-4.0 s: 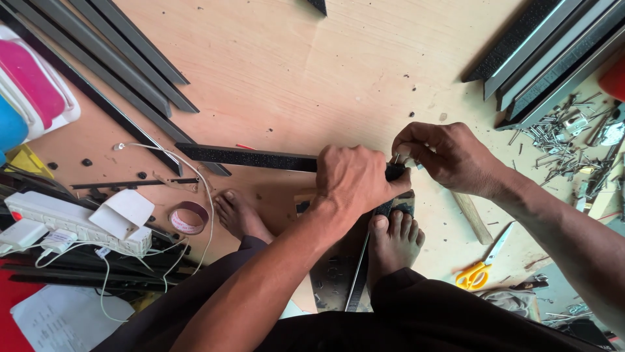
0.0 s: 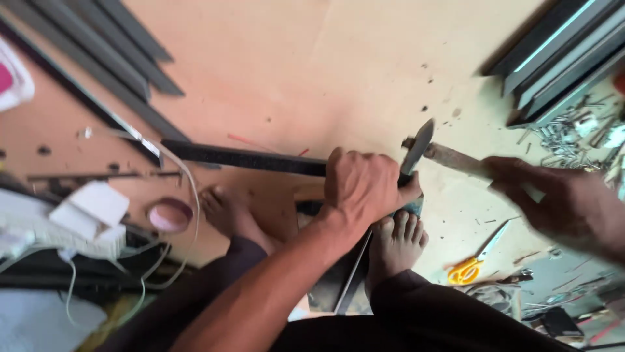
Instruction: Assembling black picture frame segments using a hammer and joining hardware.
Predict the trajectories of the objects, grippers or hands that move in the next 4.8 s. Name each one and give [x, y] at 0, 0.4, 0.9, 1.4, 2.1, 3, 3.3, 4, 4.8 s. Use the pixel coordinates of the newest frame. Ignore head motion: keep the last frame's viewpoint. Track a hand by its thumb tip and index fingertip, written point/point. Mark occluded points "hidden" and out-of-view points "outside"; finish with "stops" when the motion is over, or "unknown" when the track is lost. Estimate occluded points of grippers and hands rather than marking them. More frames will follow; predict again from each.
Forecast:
wooden-handled hammer: [461, 162] [459, 157] [457, 137] [488, 203] stops
short black frame segment: [283, 164] [286, 156] [297, 148] outside hidden hidden hidden hidden hidden
long black frame segment: [355, 272] [360, 273] [375, 291] [414, 83] hidden hidden hidden hidden hidden
long black frame segment: [122, 41] [122, 41] [122, 41] [122, 41] [122, 41] outside outside [564, 188] outside
left hand: [422, 177]/[378, 187] [419, 175]/[381, 184] [408, 159]/[388, 160] outside outside outside outside [402, 101]/[386, 86] [399, 108]/[406, 77]
right hand: [527, 182]/[514, 155] [502, 173]/[496, 158] [452, 170]/[463, 154] [403, 215]/[432, 183] [391, 202]/[412, 160] [393, 213]/[414, 176] [393, 212]/[413, 175] [478, 155]/[492, 108] [595, 70]/outside

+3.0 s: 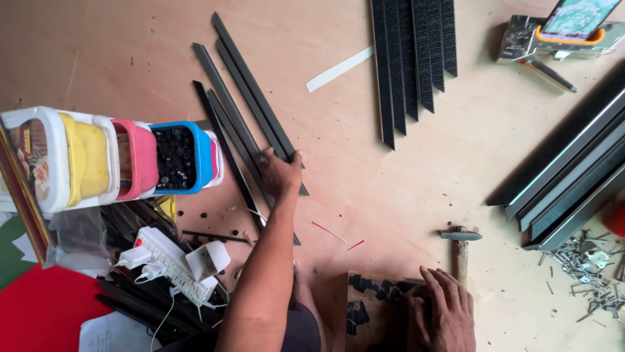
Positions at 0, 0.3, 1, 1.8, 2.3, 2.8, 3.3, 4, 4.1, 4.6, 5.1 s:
long black frame segment: [260, 115] [258, 115] [554, 251] [554, 169] [571, 153] [617, 210] outside [463, 301] [453, 300] [431, 312] [415, 298]
short black frame segment: hidden hidden hidden hidden hidden [552, 124] [374, 130] [385, 181] [396, 178] [348, 217] [345, 229]
left hand: [299, 155]/[267, 150] [283, 155]/[268, 158] [409, 211]/[400, 203] [412, 220]/[414, 203] [471, 221]/[473, 210] [481, 202]/[479, 195] [366, 92]/[407, 86] [426, 143]/[421, 163] [442, 151]/[439, 158] [424, 229]/[415, 229] [422, 250]/[420, 243]
right hand: [412, 298]/[424, 266] [412, 297]/[423, 265] [460, 246]/[462, 218] [553, 218]/[587, 208] [544, 211]/[568, 211] [564, 236]/[588, 221] [568, 190]/[518, 188] [469, 208]/[453, 200] [456, 211]/[442, 204] [422, 252]/[418, 239] [420, 258]/[423, 249]

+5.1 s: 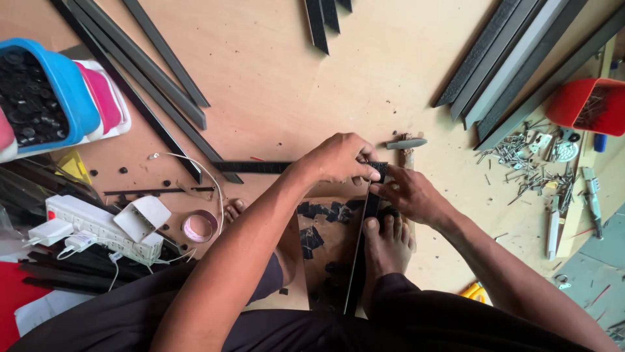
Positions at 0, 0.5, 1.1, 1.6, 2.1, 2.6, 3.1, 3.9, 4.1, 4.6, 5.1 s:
long black frame segment: [361, 249] [360, 249] [365, 253] [364, 253] [367, 255] [369, 260] [369, 259] [369, 260] [368, 254] [364, 254] [361, 260]
short black frame segment: [549, 83] [549, 83] [549, 83] [549, 83] [582, 65] [533, 69] [518, 53] stops
left hand: [372, 179]/[371, 171] [373, 183]/[367, 177] [374, 190]/[371, 179] [390, 191]/[351, 189] [390, 184]/[354, 189] [391, 183]/[354, 191] [391, 182]/[354, 191] [390, 183]/[354, 189] [387, 182]/[352, 190] [382, 183]/[346, 193] [383, 190]/[348, 196]
right hand: [371, 187]/[375, 175] [390, 183]/[383, 174] [389, 174]/[384, 178] [390, 176]/[386, 178] [504, 127]/[558, 97] [518, 110]/[567, 76] [496, 170]/[503, 167] [600, 128]/[608, 131] [584, 131]/[609, 118] [603, 130]/[611, 128] outside

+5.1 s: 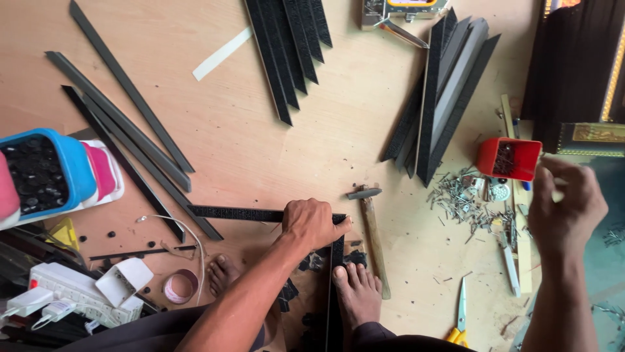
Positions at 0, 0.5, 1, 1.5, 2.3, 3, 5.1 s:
long black frame segment: [335, 291] [334, 291] [330, 301] [327, 299] [326, 301] [325, 307] [322, 319]
short black frame segment: [266, 215] [263, 216] [265, 221] [263, 222] [263, 225] [265, 225] [271, 238]
small metal nail: hidden hidden [403, 212] [346, 209] [340, 214] hidden hidden
left hand: [349, 222]/[318, 231] [350, 219]/[320, 231] [353, 226]/[323, 235] [360, 232]/[322, 235] [355, 234]/[329, 232] [358, 235]/[327, 235] [359, 241]/[330, 247]
right hand: [544, 169]/[542, 177] [460, 193]/[456, 200] [410, 214]/[406, 210] [352, 200]/[350, 205] [341, 209]/[342, 209] [344, 218]/[334, 191] unknown

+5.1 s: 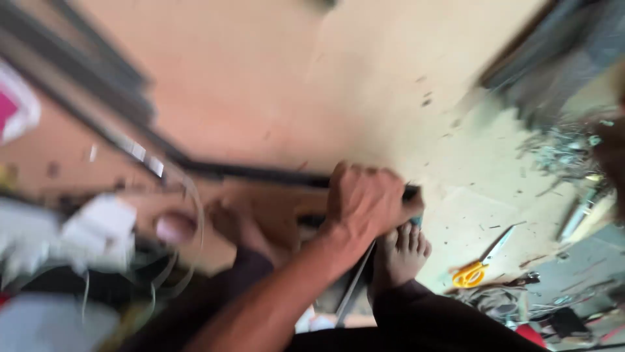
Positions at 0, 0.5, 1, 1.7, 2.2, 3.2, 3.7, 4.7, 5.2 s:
wooden-handled hammer: hidden [598, 96] [483, 187] [449, 188] [433, 178] [464, 182] stops
long black frame segment: [358, 279] [358, 275] [364, 272] [372, 240] outside outside stops
short black frame segment: [298, 179] [302, 166] [303, 171] [292, 181] hidden hidden hidden hidden hidden
long black frame segment: [103, 39] [103, 39] [103, 39] [103, 39] [103, 39] outside outside [486, 180] [512, 217]
short black frame segment: [623, 48] [623, 48] [623, 48] [623, 48] [623, 48] [623, 48] [623, 48] [511, 6] outside
left hand: [420, 198]/[377, 199] [423, 201]/[385, 197] [428, 193]/[392, 196] [406, 180]/[387, 187] unknown

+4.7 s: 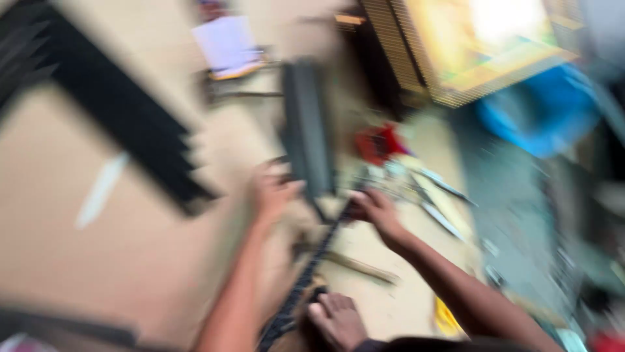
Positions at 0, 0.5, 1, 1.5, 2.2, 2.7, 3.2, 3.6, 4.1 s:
long black frame segment: [311, 269] [340, 276] [330, 317] [334, 348] outside outside outside outside outside
short black frame segment: [298, 186] [279, 193] [277, 199] [240, 279] [239, 310] [237, 312] [238, 314] [239, 309] [245, 303]
left hand: [299, 183]/[281, 159] [305, 212]/[322, 195] [323, 219]/[328, 219] [315, 270]/[310, 265] [313, 289]/[311, 276] [313, 293]/[308, 285] [329, 291]/[296, 296] [328, 282]/[299, 295] [331, 280]/[299, 295]
right hand: [357, 195]/[353, 202] [360, 202]/[359, 211] [340, 249]/[338, 252] [333, 293]/[339, 281] [321, 291]/[318, 276] [317, 275]/[316, 278] [315, 276]/[313, 275] [346, 239]/[333, 238] [402, 146]/[398, 142]

